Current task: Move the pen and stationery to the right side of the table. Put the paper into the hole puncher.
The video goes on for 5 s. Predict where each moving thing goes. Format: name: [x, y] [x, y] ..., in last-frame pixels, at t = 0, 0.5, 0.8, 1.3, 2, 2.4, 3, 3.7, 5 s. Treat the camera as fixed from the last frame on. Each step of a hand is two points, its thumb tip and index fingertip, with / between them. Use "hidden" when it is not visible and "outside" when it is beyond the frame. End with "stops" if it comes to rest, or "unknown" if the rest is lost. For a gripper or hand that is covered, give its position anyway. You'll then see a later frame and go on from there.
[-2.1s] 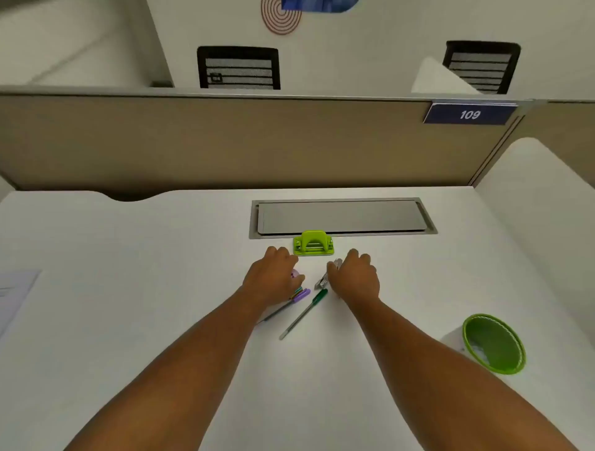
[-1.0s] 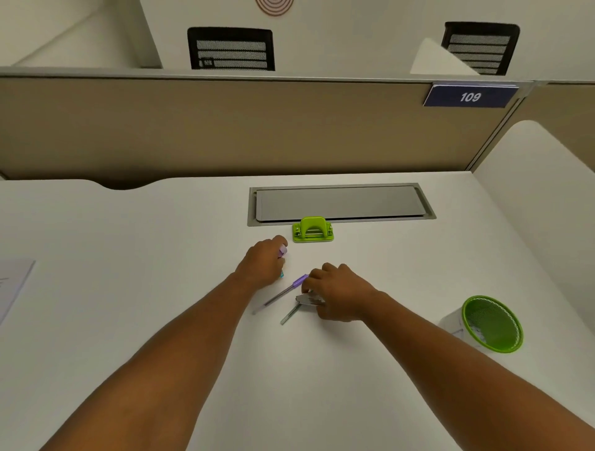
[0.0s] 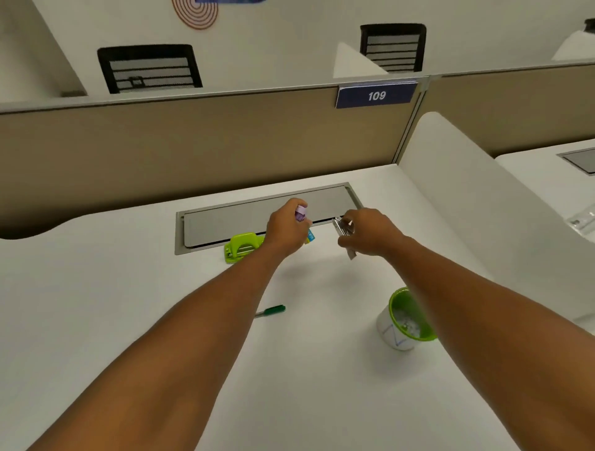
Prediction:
purple pen: hidden hidden hidden hidden hidden [234, 306] [279, 248] [362, 227] [372, 234]
green pen: [264, 312] [264, 312] [264, 312] [264, 312] [264, 312] [253, 311] [312, 248] [398, 216] [409, 228]
small purple stapler: [300, 213] [374, 208] [383, 211] [385, 220] [376, 228] stops
small multicolored box: [310, 237] [381, 226] [384, 228] [390, 231] stops
silver metal stapler: [345, 234] [397, 215] [396, 216] [397, 215] [403, 225] stops
left hand: [309, 218]/[307, 207] [381, 213]/[377, 204] [386, 215]/[384, 205] [384, 211]/[374, 200] [260, 253]/[265, 244] [235, 302]/[230, 296] [279, 249]/[278, 250] [368, 212]/[361, 218] [255, 230]/[256, 224]
right hand: [341, 239]/[346, 227] [398, 225]/[404, 222] [398, 225]/[401, 224] [398, 218]/[403, 211] [281, 279]/[283, 266] [255, 317]/[254, 302] [332, 255]/[328, 252] [409, 230]/[408, 229] [284, 229]/[286, 222]

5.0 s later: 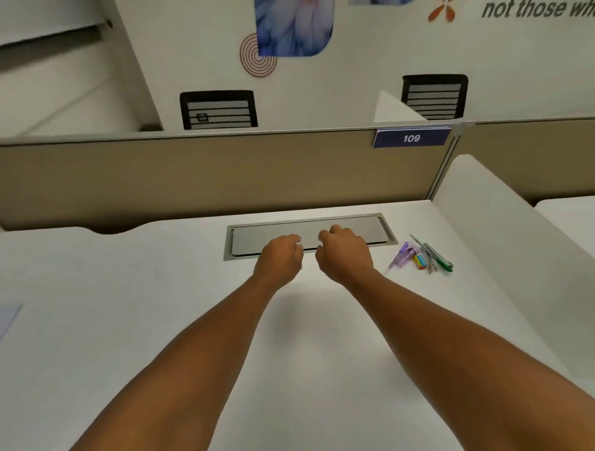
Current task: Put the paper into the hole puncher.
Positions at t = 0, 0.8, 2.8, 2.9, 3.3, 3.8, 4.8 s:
stack of printed paper: [7, 317] [7, 317] outside outside outside outside [103, 333]
left hand: [294, 243]/[295, 239] [60, 313]/[65, 299] outside outside outside outside [66, 310]/[87, 307]
right hand: [319, 245]/[321, 239] [85, 303]/[98, 294] unknown

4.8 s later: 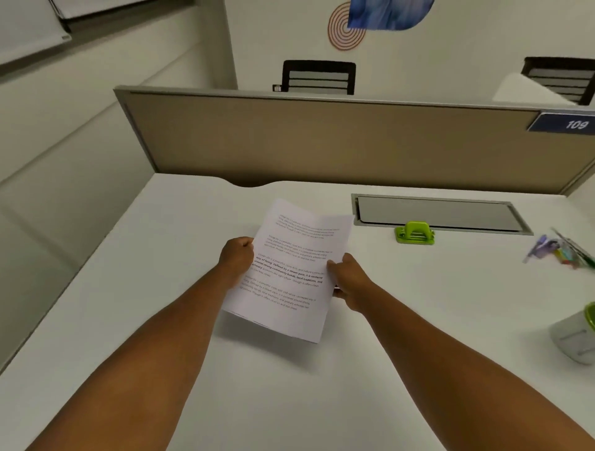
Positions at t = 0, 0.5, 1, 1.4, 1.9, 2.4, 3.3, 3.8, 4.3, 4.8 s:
stack of printed paper: [290, 268] [394, 272] [438, 279] [455, 276] [452, 269] [448, 271] [447, 266] [441, 265] [445, 266] [439, 266]
left hand: [246, 245]/[257, 245] [343, 240]/[348, 242] [399, 241]/[400, 241] [415, 222]/[412, 229] [415, 219]/[423, 213] [417, 222]/[419, 218] [407, 227]/[411, 223] [405, 224]/[410, 219] stops
right hand: [325, 263]/[323, 255] [426, 289]/[419, 282] [461, 315]/[456, 308] [463, 315]/[462, 308] [452, 307]/[454, 301] [447, 310]/[451, 305] [448, 307]/[449, 302] [439, 305]/[440, 299] [445, 307]/[447, 300] [437, 304]/[440, 297]

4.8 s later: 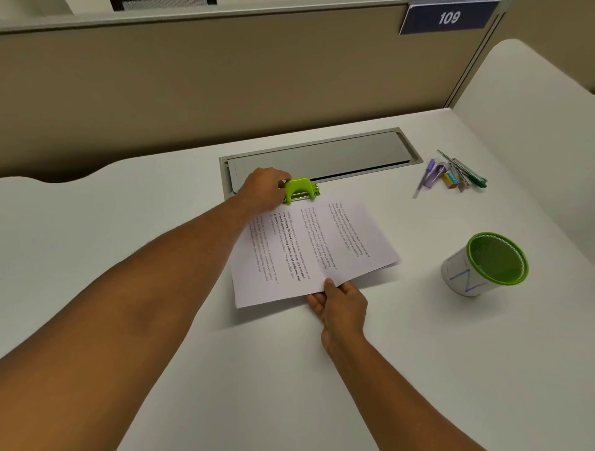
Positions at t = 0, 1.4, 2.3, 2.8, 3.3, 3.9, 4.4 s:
left hand: [287, 187]/[289, 175] [297, 176]/[294, 176] [275, 171]/[275, 169] [261, 201]/[260, 209] [265, 203]/[262, 212] [265, 206]/[264, 211] [272, 193]/[270, 191]
right hand: [326, 280]/[327, 271] [332, 280]/[333, 269] [335, 270]/[336, 266] [337, 272]/[342, 267] [363, 263]/[368, 253] stops

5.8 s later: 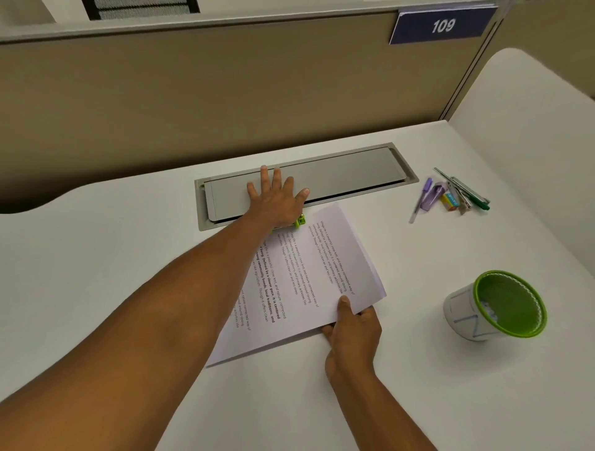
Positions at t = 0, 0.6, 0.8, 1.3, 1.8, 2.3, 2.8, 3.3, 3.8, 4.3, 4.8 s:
stack of printed paper: [291, 276] [291, 277] [293, 277] [290, 277] [292, 277] [291, 278] [289, 287] [296, 299] stops
green hole punch: [295, 220] [295, 221] [296, 222] [281, 219] [289, 219] [287, 221] [287, 220] [283, 223] [283, 223] [283, 224] [278, 226]
left hand: [306, 190]/[290, 176] [306, 191]/[290, 171] [305, 191]/[290, 171] [299, 179]/[284, 172] [291, 179]/[277, 165] [293, 174]/[277, 159] [297, 170]/[286, 164] [297, 169]/[286, 169] [288, 182]/[279, 165] [291, 177]/[279, 161] [241, 188]/[243, 192]
right hand: [342, 296]/[352, 285] [341, 296]/[350, 286] [342, 296]/[351, 286] [342, 296]/[351, 286] [342, 295]/[352, 285] [342, 297]/[352, 285] [344, 309]/[354, 297] [355, 314]/[364, 302] [354, 310]/[359, 299] [354, 312]/[359, 302] [354, 317]/[363, 306]

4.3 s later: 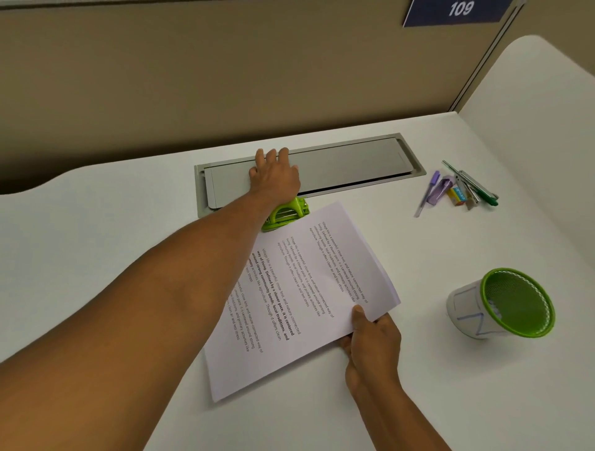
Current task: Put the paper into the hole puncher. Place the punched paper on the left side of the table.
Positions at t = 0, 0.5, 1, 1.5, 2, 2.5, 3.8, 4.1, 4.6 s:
stack of printed paper: [297, 291] [292, 291] [281, 322] [279, 359] [282, 361] [286, 343] [283, 342] [281, 359] [276, 348]
left hand: [295, 166]/[283, 148] [243, 175]/[245, 180] [255, 259]/[250, 271] [252, 291]/[252, 283] [253, 294]/[252, 282] [242, 278]/[241, 284] [180, 367]/[195, 342] [180, 375]/[191, 352] [177, 367]/[184, 345]
right hand: [355, 306]/[361, 296] [355, 311]/[365, 300] [351, 340]/[364, 324] [340, 360]/[337, 345] [354, 367]/[353, 347] [355, 338]/[348, 323] [383, 349]/[365, 318] [374, 362]/[360, 334] [367, 348]/[358, 329]

